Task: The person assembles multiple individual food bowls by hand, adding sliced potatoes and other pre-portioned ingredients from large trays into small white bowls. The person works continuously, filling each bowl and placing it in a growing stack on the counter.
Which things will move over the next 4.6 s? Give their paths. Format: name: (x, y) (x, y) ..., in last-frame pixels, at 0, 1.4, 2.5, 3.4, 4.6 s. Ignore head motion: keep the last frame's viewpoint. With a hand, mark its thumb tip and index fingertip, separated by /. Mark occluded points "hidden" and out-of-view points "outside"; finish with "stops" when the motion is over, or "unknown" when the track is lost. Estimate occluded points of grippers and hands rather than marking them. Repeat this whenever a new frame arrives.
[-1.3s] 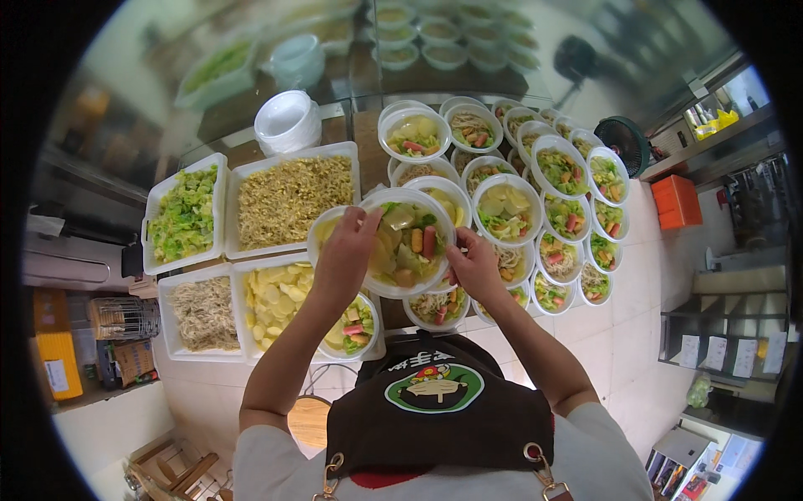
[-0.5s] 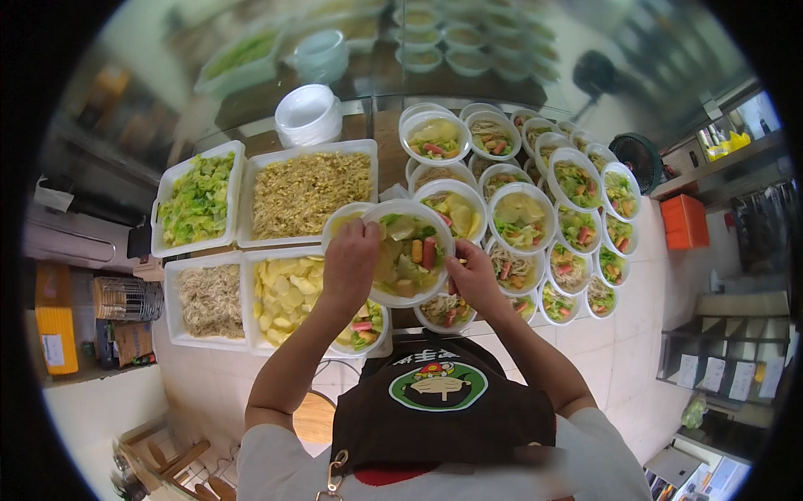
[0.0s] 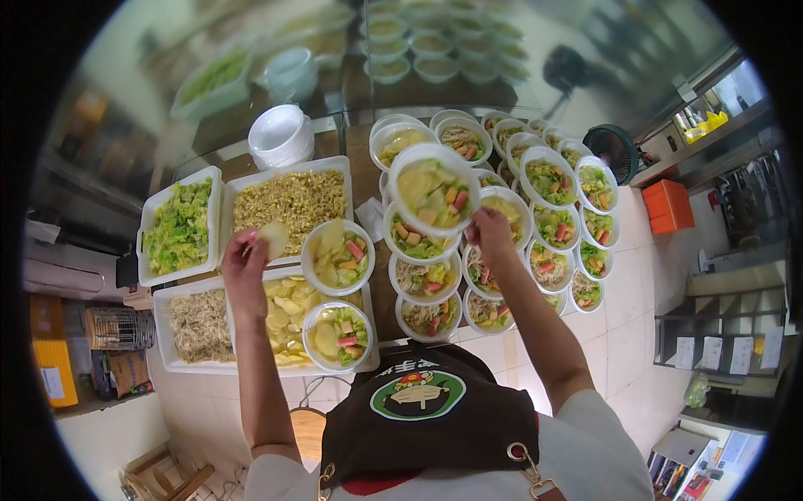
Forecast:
white bowl of potato, lettuce and sausage: (434, 189) (471, 153) stops
white bowl of lettuce and sausage: (550, 177) (550, 177) (550, 177) (456, 280) (339, 302)
potato slice: (272, 238) (334, 245) hidden hidden hidden
left hand: (260, 244)/(256, 234) (340, 251)/(327, 240) (508, 151)/(498, 150) (303, 308)/(291, 299) (317, 312)/(314, 285)
right hand: (473, 211)/(468, 217) (495, 172)/(490, 167) (548, 313)/(543, 306) (493, 261)/(465, 258) (359, 284)/(347, 285)

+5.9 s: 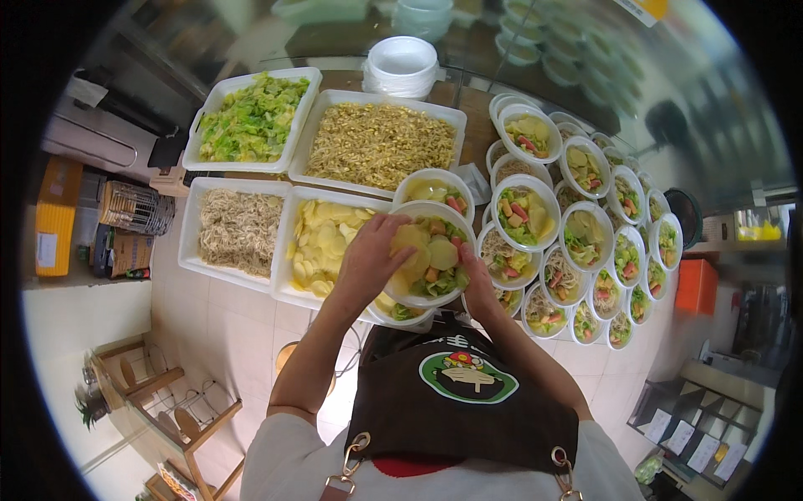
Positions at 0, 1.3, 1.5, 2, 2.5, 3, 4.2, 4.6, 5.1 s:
white bowl of lettuce and sausage: (425, 254) (433, 244) (460, 245) (550, 265) (628, 227) (633, 272) (604, 216) (557, 168) (540, 164)
potato slice: hidden hidden hidden (568, 260) (411, 229) hidden hidden hidden hidden
left hand: (411, 248)/(408, 224) (384, 241)/(390, 217) (439, 241)/(452, 226) (563, 249)/(576, 243) (402, 217)/(403, 209) (483, 226)/(486, 201) (502, 142)/(492, 133) (502, 148)/(495, 144) (482, 143)/(484, 142)
right hand: (468, 244)/(444, 238) (486, 246)/(462, 233) (507, 253)/(487, 240) (586, 276)/(563, 262) (647, 245)/(632, 233) (650, 292)/(639, 278) (626, 233)/(611, 221) (579, 178)/(566, 175) (565, 173)/(553, 181)

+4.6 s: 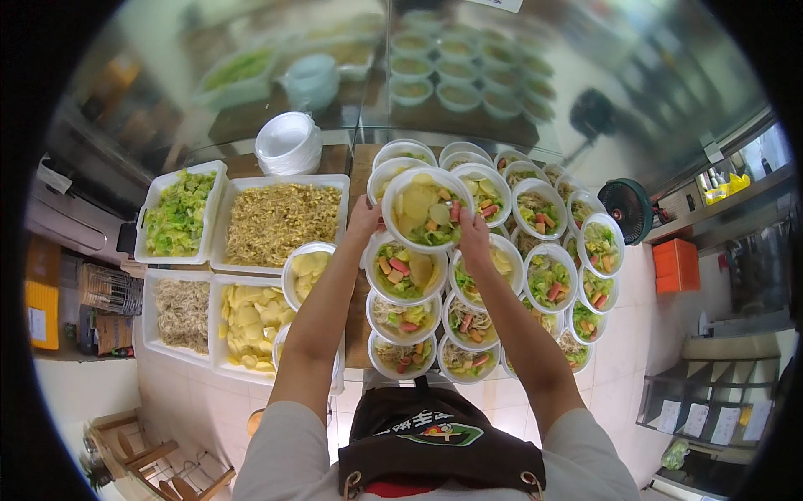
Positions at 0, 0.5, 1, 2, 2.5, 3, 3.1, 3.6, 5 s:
white bowl of lettuce and sausage: (428, 209) (412, 210) stops
white bowl of lettuce and sausage: (550, 278) (550, 278) (550, 278) (548, 293) (553, 308) (559, 313) (555, 313) (489, 330) (341, 319)
left hand: (381, 202)/(377, 199) (361, 203)/(366, 200) (265, 271)/(268, 263) (277, 305)/(279, 294) (462, 306)/(460, 300) (463, 292)/(458, 284) (461, 295)/(460, 289) (257, 339)/(244, 325) (325, 341)/(327, 320)
right hand: (463, 210)/(452, 210) (451, 208)/(443, 220) (531, 256)/(533, 252) (552, 321)/(553, 310) (557, 339)/(558, 325) (560, 343)/(560, 329) (559, 342)/(560, 328) (521, 353)/(506, 328) (380, 340)/(372, 310)

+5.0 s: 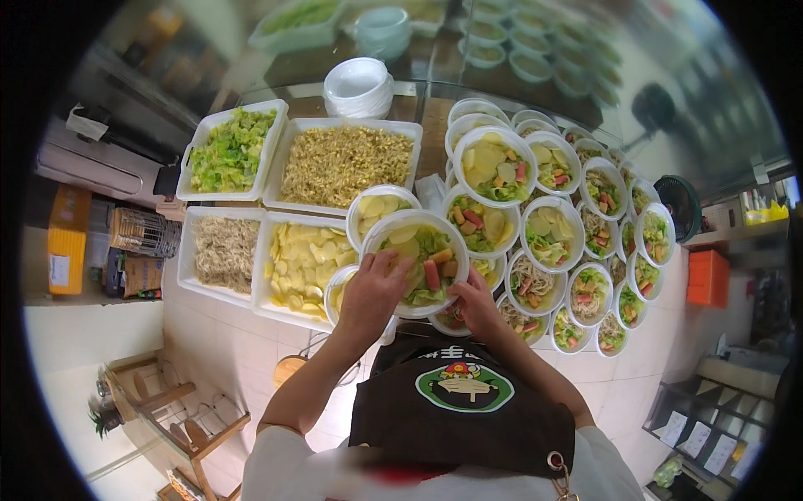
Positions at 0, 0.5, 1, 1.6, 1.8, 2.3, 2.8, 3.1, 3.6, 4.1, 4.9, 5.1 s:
white bowl of lettuce and sausage: (415, 262) (460, 263) (463, 264) (480, 275) (509, 282) (608, 265) (605, 256) stops
white bowl of lettuce, sprouts and sausage: (655, 234) (655, 234) (655, 234) (655, 234) (655, 234) (655, 234) (655, 234) (655, 234) (655, 235) (593, 281) (463, 290) (444, 294)
left hand: (399, 282)/(406, 259) (304, 290)/(285, 278) (293, 266)/(289, 256) (470, 289)/(480, 278) (486, 290)/(502, 278) (462, 294)/(472, 283) (462, 298)/(473, 287) (523, 270)/(527, 260) (634, 226)/(630, 225) (556, 275)/(558, 265) (317, 237)/(301, 227) (304, 236)/(294, 225)
right hand: (452, 288)/(445, 258) (498, 297)/(491, 268) (497, 296)/(493, 271) (506, 311)/(503, 280) (529, 313)/(527, 285) (601, 294)/(599, 282) (602, 284)/(602, 279) (618, 297)/(621, 293) (619, 327)/(616, 319) (617, 295)/(600, 281) (508, 292)/(492, 287) (488, 296)/(473, 292)

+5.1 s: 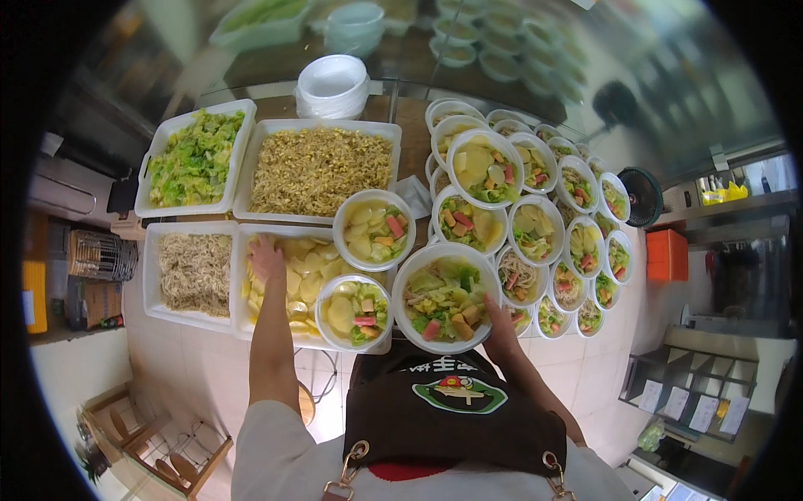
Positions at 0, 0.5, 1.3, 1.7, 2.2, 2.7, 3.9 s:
white bowl of lettuce, sprouts and sausage: (447, 298) (414, 284) (422, 278) (404, 273) (404, 274) (426, 280) (543, 263)
handful of potato slices: (261, 250) (271, 251) (412, 273) (395, 264) (392, 265) (417, 268) (538, 255)
few potato slices: hidden hidden hidden hidden (332, 243) (339, 263) (520, 231)
left hand: (278, 248)/(266, 237) (289, 256)/(282, 245) (295, 254)/(291, 233) (385, 295)/(399, 266) (339, 239)/(342, 233) (357, 261)/(361, 240) (533, 233)/(527, 233)
right hand: (489, 296)/(470, 292) (457, 281)/(443, 279) (460, 278)/(441, 272) (444, 269)/(425, 264) (444, 270)/(426, 267) (467, 280)/(448, 272) (564, 270)/(543, 267)

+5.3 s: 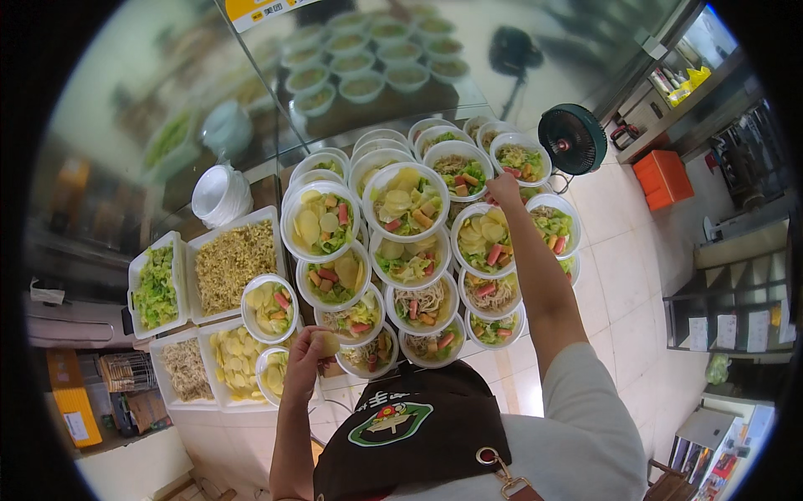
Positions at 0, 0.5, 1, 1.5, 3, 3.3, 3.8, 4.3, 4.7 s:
white bowl of mushrooms, lettuce and sausage: (457, 172) (470, 146) (501, 144) (370, 309) (285, 358) (295, 347) (312, 344) (304, 342) (352, 326)
few potato slices: (325, 343) (330, 343) (243, 367) hidden hidden hidden hidden hidden hidden
left hand: (320, 337)/(327, 333) (325, 338)/(334, 336) (245, 361)/(242, 356) (257, 336)/(242, 331) (278, 347)/(272, 333) (235, 340)/(228, 333) (241, 339)/(237, 332) (274, 340)/(274, 333) (252, 331)/(254, 321)
right hand: (489, 182)/(490, 189) (495, 163)/(493, 169) (547, 163)/(540, 163) (425, 291)/(421, 284) (321, 344)/(321, 343) (337, 334)/(336, 335) (355, 335)/(356, 336) (344, 332)/(346, 333) (405, 319)/(402, 315)

